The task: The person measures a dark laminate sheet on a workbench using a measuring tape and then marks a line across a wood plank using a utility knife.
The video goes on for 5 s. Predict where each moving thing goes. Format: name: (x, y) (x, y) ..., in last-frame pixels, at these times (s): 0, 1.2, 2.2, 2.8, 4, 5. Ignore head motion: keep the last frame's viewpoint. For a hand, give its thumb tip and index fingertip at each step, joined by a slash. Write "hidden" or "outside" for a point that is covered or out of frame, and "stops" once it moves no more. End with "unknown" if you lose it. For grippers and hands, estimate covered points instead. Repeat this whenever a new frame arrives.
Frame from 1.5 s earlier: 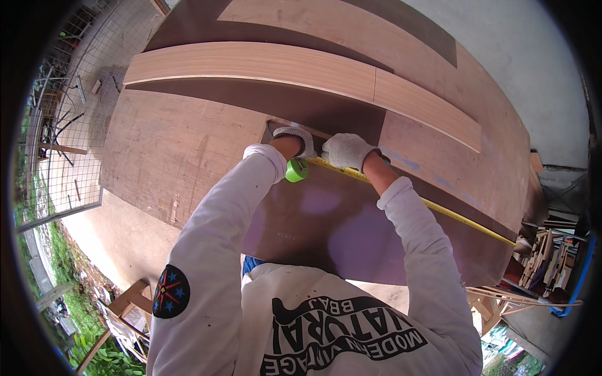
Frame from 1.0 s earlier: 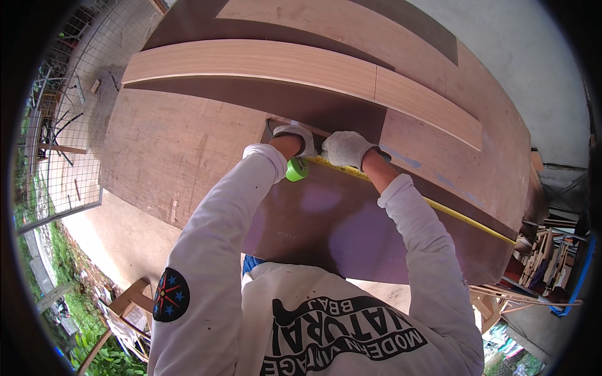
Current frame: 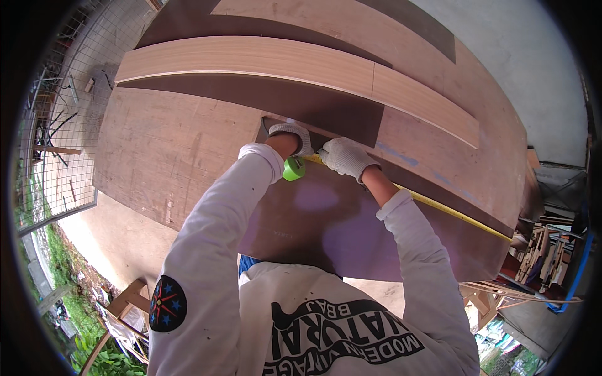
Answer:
green tape measure with yellow blade: (293, 168) (296, 168) (257, 269) (375, 281) (383, 283) (377, 282)
black utility knife: (321, 152) (373, 188) (364, 269) (384, 284) (375, 282) (372, 280)
left hand: (310, 151)/(297, 143) (313, 151)/(299, 144) (290, 262)/(277, 267) (312, 277)/(294, 284) (304, 287)/(289, 294) (283, 288)/(268, 293)
right hand: (322, 152)/(330, 156) (363, 150)/(368, 155) (395, 254)/(392, 248) (412, 276)/(409, 273) (405, 273)/(399, 270) (402, 274)/(395, 271)

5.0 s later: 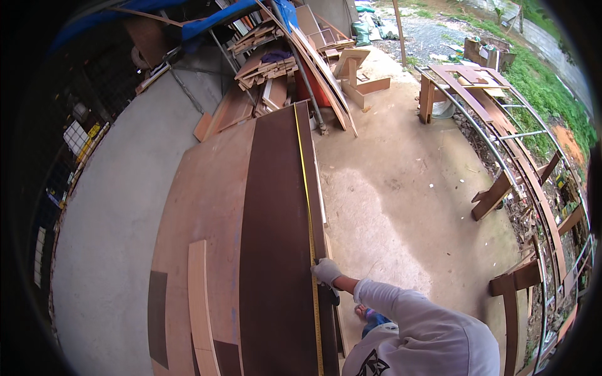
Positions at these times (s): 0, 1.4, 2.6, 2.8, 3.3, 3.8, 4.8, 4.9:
green tape measure with yellow blade: (316, 305) (317, 314) outside outside outside outside outside outside
black utility knife: (332, 293) (342, 285) (344, 262) (344, 259) (345, 262) (344, 262) (331, 360) hidden
right hand: (313, 267)/(316, 273) (314, 270)/(319, 277) (311, 261)/(320, 260) (312, 259)/(320, 258) (312, 261)/(320, 260) (311, 262)/(319, 260) (318, 369)/(321, 364) outside/(316, 372)

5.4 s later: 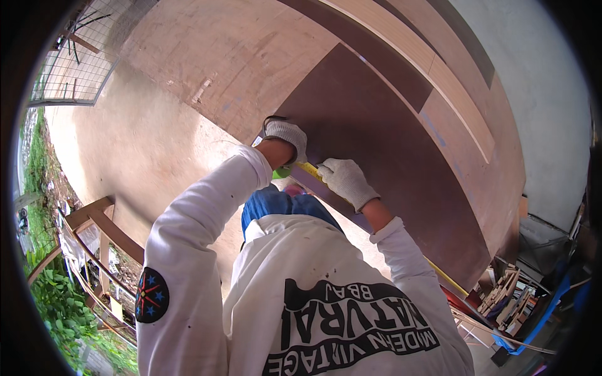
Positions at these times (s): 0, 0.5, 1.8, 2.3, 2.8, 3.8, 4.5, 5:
green tape measure with yellow blade: (281, 172) (281, 171) (280, 171) (279, 172) (264, 187) (261, 206) (202, 137) (170, 61)
black utility knife: hidden hidden hidden hidden (361, 273) (300, 286) (317, 271) (315, 268)
left hand: (304, 161)/(293, 148) (304, 161)/(293, 147) (305, 161)/(294, 148) (304, 162)/(295, 148) (305, 192)/(285, 187) (300, 221)/(286, 214) (230, 98)/(230, 120) (182, 33)/(175, 40)
right hand: (322, 168)/(325, 171) (321, 168)/(325, 171) (319, 168)/(324, 172) (320, 169)/(327, 174) (351, 241)/(343, 249) (316, 274)/(307, 257) (339, 254)/(327, 241) (334, 263)/(331, 248)

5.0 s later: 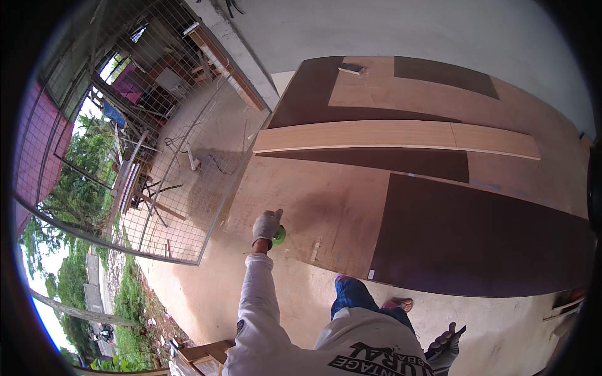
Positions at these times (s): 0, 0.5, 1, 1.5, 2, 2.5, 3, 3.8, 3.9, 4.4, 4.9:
green tape measure with yellow blade: (278, 235) (264, 199) stops
black utility knife: (444, 346) (379, 316) (350, 276) (351, 252) hidden hidden hidden (339, 365) outside outside outside
long light wood plank: (392, 133) (392, 133) (408, 132) (409, 125) (412, 159) (433, 201) (420, 189) (392, 267) (400, 279) (442, 270) (434, 257)
left hand: (278, 211)/(273, 217) (274, 179)/(270, 176) (317, 158)/(330, 130) (316, 153)/(333, 127) (309, 202)/(328, 167) (286, 248)/(275, 248) (314, 307)/(308, 314) (321, 297)/(323, 303) (330, 306)/(334, 309) (405, 339)/(406, 339) (422, 191)/(427, 195)
right hand: (459, 335)/(453, 325) (392, 310)/(387, 299) (352, 262)/(353, 258) (347, 245)/(343, 249) (387, 178)/(383, 168) (391, 205)/(381, 202) (384, 215)/(379, 218) (339, 357)/(331, 350) (340, 371)/(333, 363) outside outside

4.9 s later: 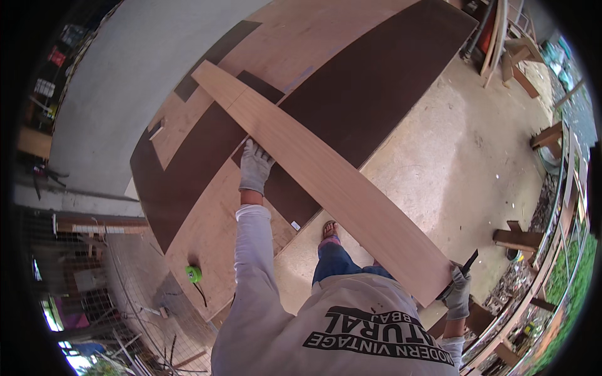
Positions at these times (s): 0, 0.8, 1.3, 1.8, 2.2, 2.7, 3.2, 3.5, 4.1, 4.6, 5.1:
black utility knife: (457, 278) (435, 315) (441, 306) (438, 302) (440, 302) (442, 302) (443, 300) (444, 300) (441, 302) (441, 306) (436, 306)
long light wood plank: (303, 160) (281, 193) (283, 191) (287, 189) (287, 190) (286, 188) (286, 188) (287, 188) (274, 178) stops
left hand: (248, 139)/(261, 137) (235, 163)/(244, 164) (236, 162)/(246, 162) (244, 162)/(249, 171) (244, 172)/(235, 167) (246, 173)/(236, 165) (245, 174)/(235, 167) (246, 173)/(236, 166) (221, 138)/(204, 138) (234, 109)/(209, 115) (234, 108)/(209, 111)
right hand: (455, 268)/(450, 264) (433, 305)/(434, 302) (437, 297)/(436, 296) (436, 292)/(435, 291) (438, 294)/(438, 293) (439, 293)/(437, 293) (439, 291)/(437, 292) (439, 292)/(437, 293) (439, 295)/(444, 296) (439, 296)/(436, 301) (435, 298)/(431, 301)

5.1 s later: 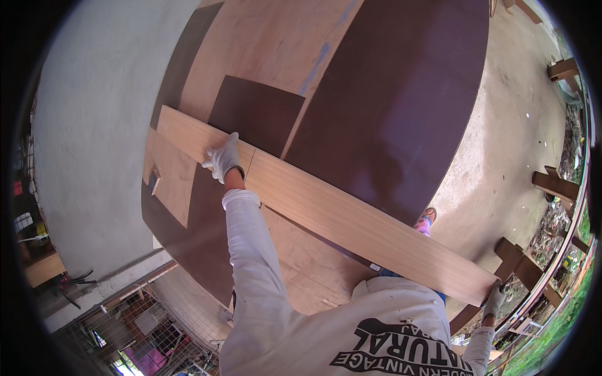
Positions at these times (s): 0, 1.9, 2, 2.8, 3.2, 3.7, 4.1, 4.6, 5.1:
long light wood plank: (325, 209) (345, 220) (346, 221) (349, 223) (350, 223) (344, 223) (335, 218) (341, 219) (345, 219)
right hand: (500, 280)/(496, 281) (498, 283)/(494, 283) (498, 283)/(494, 284) (500, 290)/(495, 289) (499, 289)/(494, 290) (498, 292)/(493, 292) (499, 289)/(493, 292) stops

